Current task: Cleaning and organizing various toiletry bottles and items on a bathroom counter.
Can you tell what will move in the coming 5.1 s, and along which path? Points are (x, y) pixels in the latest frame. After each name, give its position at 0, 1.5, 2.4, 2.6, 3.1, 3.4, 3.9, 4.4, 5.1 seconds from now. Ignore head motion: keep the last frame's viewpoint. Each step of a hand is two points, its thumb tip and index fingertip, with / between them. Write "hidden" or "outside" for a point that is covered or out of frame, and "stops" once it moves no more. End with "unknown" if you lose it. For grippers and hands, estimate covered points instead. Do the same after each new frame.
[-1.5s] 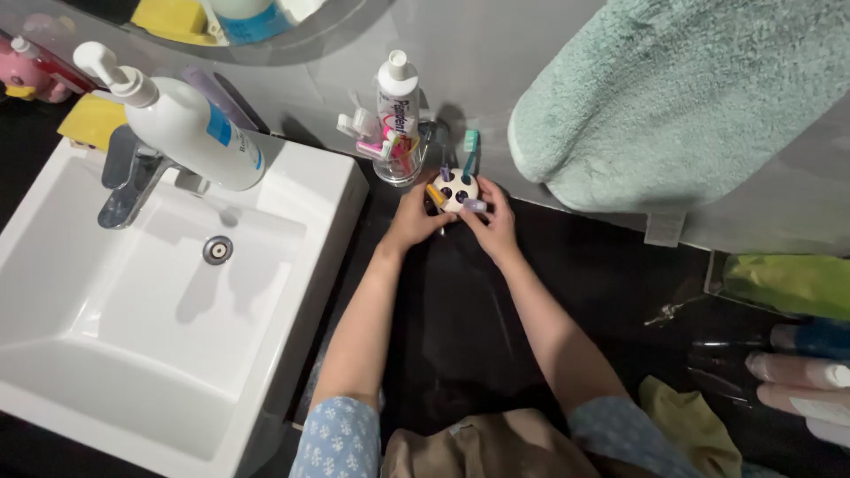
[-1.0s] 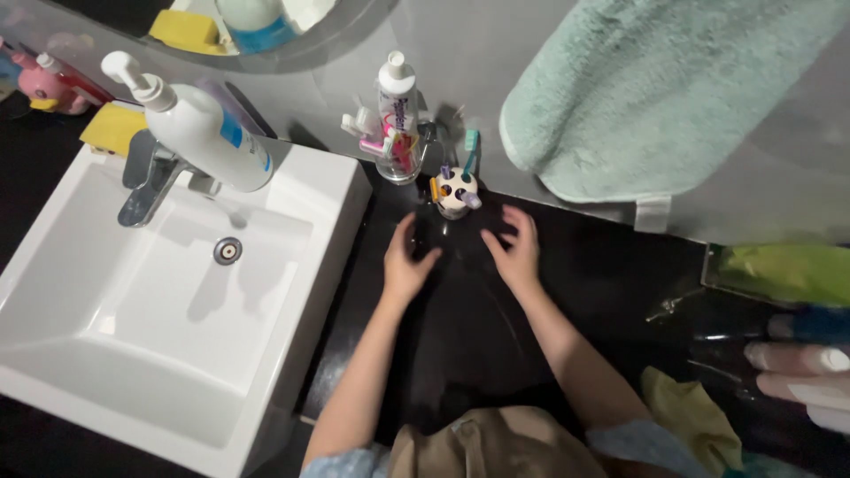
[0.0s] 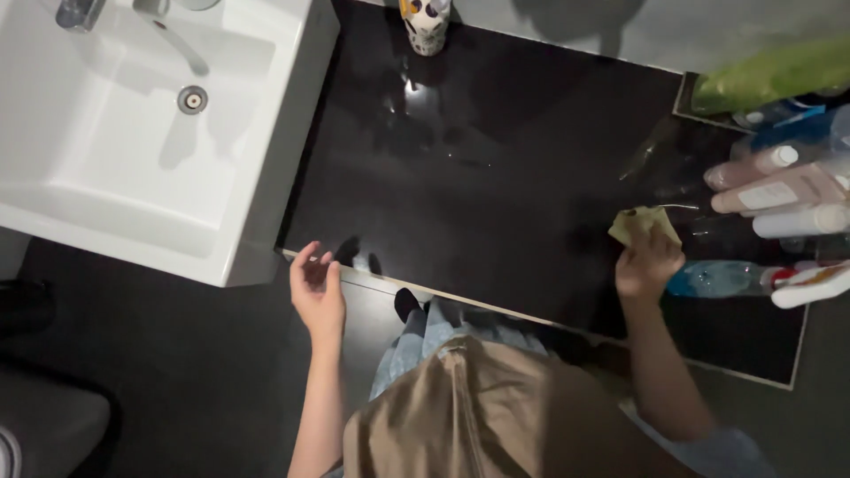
yellow cloth: (643, 227) (552, 184) (369, 230) (372, 300) (538, 226) (368, 330) (616, 226) (600, 252) (600, 252)
pale pink tube: (777, 193) (777, 193) (777, 193) (777, 193) (777, 193) (777, 193) (777, 193) (777, 193) (705, 205)
left hand: (337, 263)/(317, 246) (329, 290)/(311, 276) (321, 268)/(303, 253) (323, 250)/(303, 236) (365, 227)/(352, 209) (362, 221)/(350, 203) (427, 229)/(421, 210) (737, 209)/(769, 189) (731, 175)/(728, 172)
right hand: (623, 240)/(642, 216) (551, 198)/(549, 178) (374, 255)/(364, 257) (382, 283)/(357, 284) (547, 245)/(541, 228) (390, 304)/(370, 299) (634, 246)/(634, 219) (649, 345)/(664, 320) (692, 304)/(729, 283)

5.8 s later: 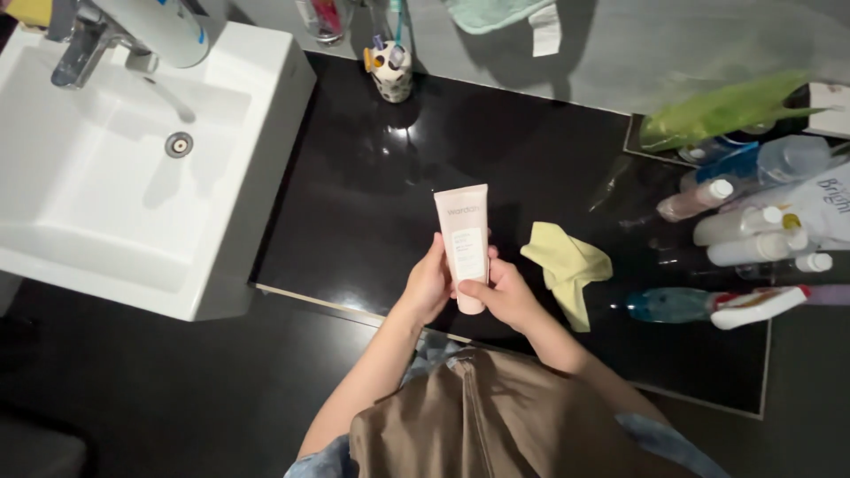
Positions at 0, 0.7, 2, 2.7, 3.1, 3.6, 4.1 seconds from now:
yellow cloth: (567, 267) (560, 265) (466, 249) (486, 223) (434, 260) (556, 171) (449, 259)
pale pink tube: (465, 246) (436, 241) (459, 255) (452, 249) (454, 240) (433, 247) (460, 243)
left hand: (440, 230)/(486, 232) (404, 221)/(449, 243) (431, 229)/(459, 259) (429, 225)/(453, 262) (418, 223)/(449, 241) (420, 232)/(445, 236) (411, 228)/(454, 244)
right hand: (462, 283)/(455, 268) (550, 266)/(539, 243) (459, 266)/(434, 246) (477, 234)/(454, 224) (444, 278)/(410, 270) (565, 184)/(555, 148) (461, 267)/(432, 252)

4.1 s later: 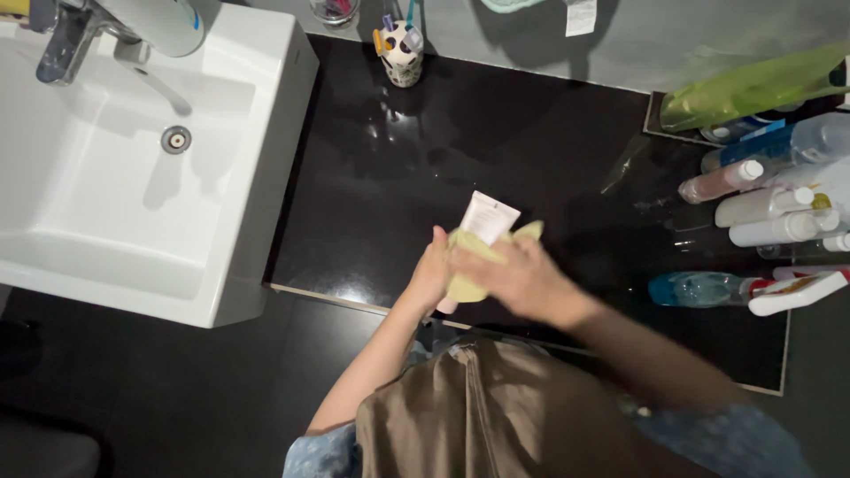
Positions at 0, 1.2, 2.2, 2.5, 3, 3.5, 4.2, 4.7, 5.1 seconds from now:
yellow cloth: (478, 260) (548, 176) (460, 282) (485, 232) (568, 234) (558, 239) stops
pale pink tube: (478, 239) (479, 268) (461, 256) (460, 277) (454, 257) (452, 258) (458, 64) (451, 57) (447, 55)
left hand: (433, 228)/(477, 242) (465, 252)/(484, 267) (408, 230)/(470, 238) (440, 229)/(480, 261) (464, 251)/(463, 238) (453, 253)/(450, 240) (371, 238)/(351, 213) (382, 230)/(366, 206) (411, 238)/(398, 210)
right hand: (492, 268)/(463, 254) (560, 196)/(540, 164) (483, 286)/(460, 265) (496, 243)/(464, 229) (536, 248)/(536, 200) (460, 267)/(458, 249) (457, 72)/(460, 64) (451, 64)/(464, 46) (524, 144)/(540, 117)

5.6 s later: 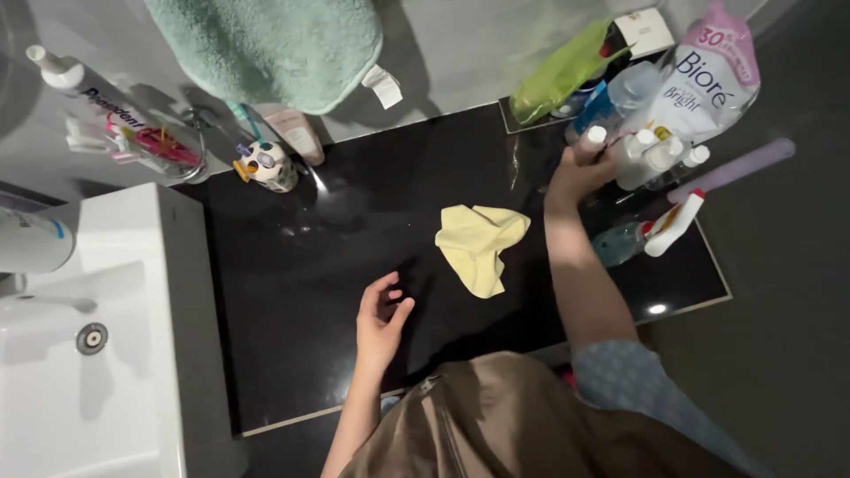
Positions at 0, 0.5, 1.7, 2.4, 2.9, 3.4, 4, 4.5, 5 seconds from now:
small pink bottle: (587, 143) (552, 161) (388, 311) (335, 156) (314, 145) (298, 151) (304, 154) (315, 137) (315, 137)
left hand: (410, 301)/(394, 275) (418, 298)/(406, 277) (365, 296)/(403, 292) (302, 309)/(309, 294) (306, 311)/(308, 296) (306, 310)/(304, 296) (305, 310)/(300, 297) stops
right hand: (570, 144)/(606, 140) (554, 160)/(568, 156) (409, 298)/(391, 281) (331, 153)/(337, 131) (303, 145)/(317, 126) (277, 141)/(271, 104) (266, 120)/(266, 110) (314, 120)/(329, 104) (318, 154)/(331, 134)

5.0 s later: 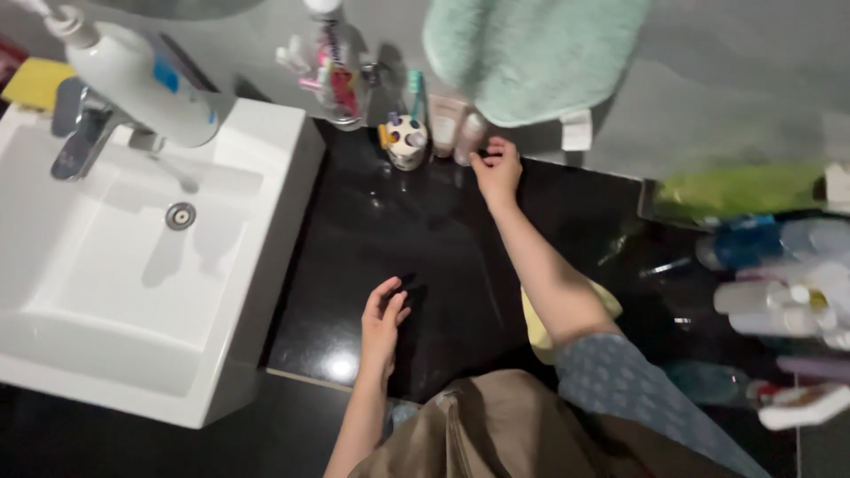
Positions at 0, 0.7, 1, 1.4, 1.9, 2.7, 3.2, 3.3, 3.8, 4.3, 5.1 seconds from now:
yellow cloth: (558, 321) (558, 321) (558, 321) (558, 321) (558, 321) (558, 321) (565, 297) (565, 296) (497, 317) (511, 283) (539, 301)
white foam pump bottle: (774, 321) (774, 321) (774, 321) (791, 321) (822, 333) (490, 329) (461, 309) (462, 310) (468, 310) (474, 325) (480, 325)
left hand: (400, 296)/(396, 280) (532, 317)/(533, 299) (603, 355)/(607, 334) (607, 367)/(608, 345) (591, 347)/(593, 328) (491, 326)/(534, 335) (437, 307)/(466, 295) (442, 310)/(466, 294) (478, 349)/(461, 287) (483, 358)/(472, 299) (481, 338)/(484, 308)
right hand: (472, 153)/(493, 140) (632, 387)/(641, 376) (806, 424)/(821, 420) (816, 338)/outside outside (589, 284)/(596, 259) (561, 303)/(554, 279) (565, 303)/(557, 280) (488, 338)/(469, 328) (512, 296)/(502, 289) (557, 298)/(549, 278)

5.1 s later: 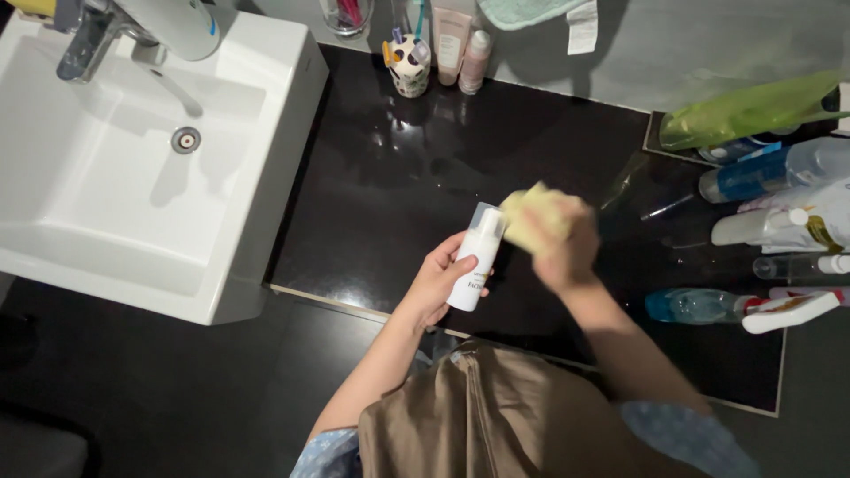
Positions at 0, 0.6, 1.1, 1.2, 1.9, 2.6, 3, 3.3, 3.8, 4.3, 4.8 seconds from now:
yellow cloth: (534, 219) (534, 212) (493, 259) (491, 251) (520, 196) (474, 278) (478, 278) (517, 205) (498, 242) (523, 213) (525, 219)
white foam pump bottle: (475, 256) (466, 254) (464, 254) (463, 260) (461, 260) (459, 263) (453, 253) (455, 258) (463, 272) (463, 275) (460, 280)
left hand: (474, 258)/(479, 231) (455, 239)/(481, 237) (453, 242)/(470, 226) (451, 243)/(467, 227) (447, 242)/(476, 240) (440, 244)/(462, 237) (444, 243)/(463, 233) (438, 241)/(472, 245) (452, 246)/(476, 248) (455, 251)/(480, 254) (448, 246)/(486, 256)
right hand: (552, 213)/(544, 190) (530, 224)/(523, 200) (491, 257)/(489, 243) (488, 279)/(466, 270) (530, 210)/(516, 183) (468, 305)/(455, 288) (488, 267)/(481, 257) (516, 220)/(508, 204) (499, 255)/(496, 250) (518, 207)/(525, 207) (535, 229)/(522, 206)

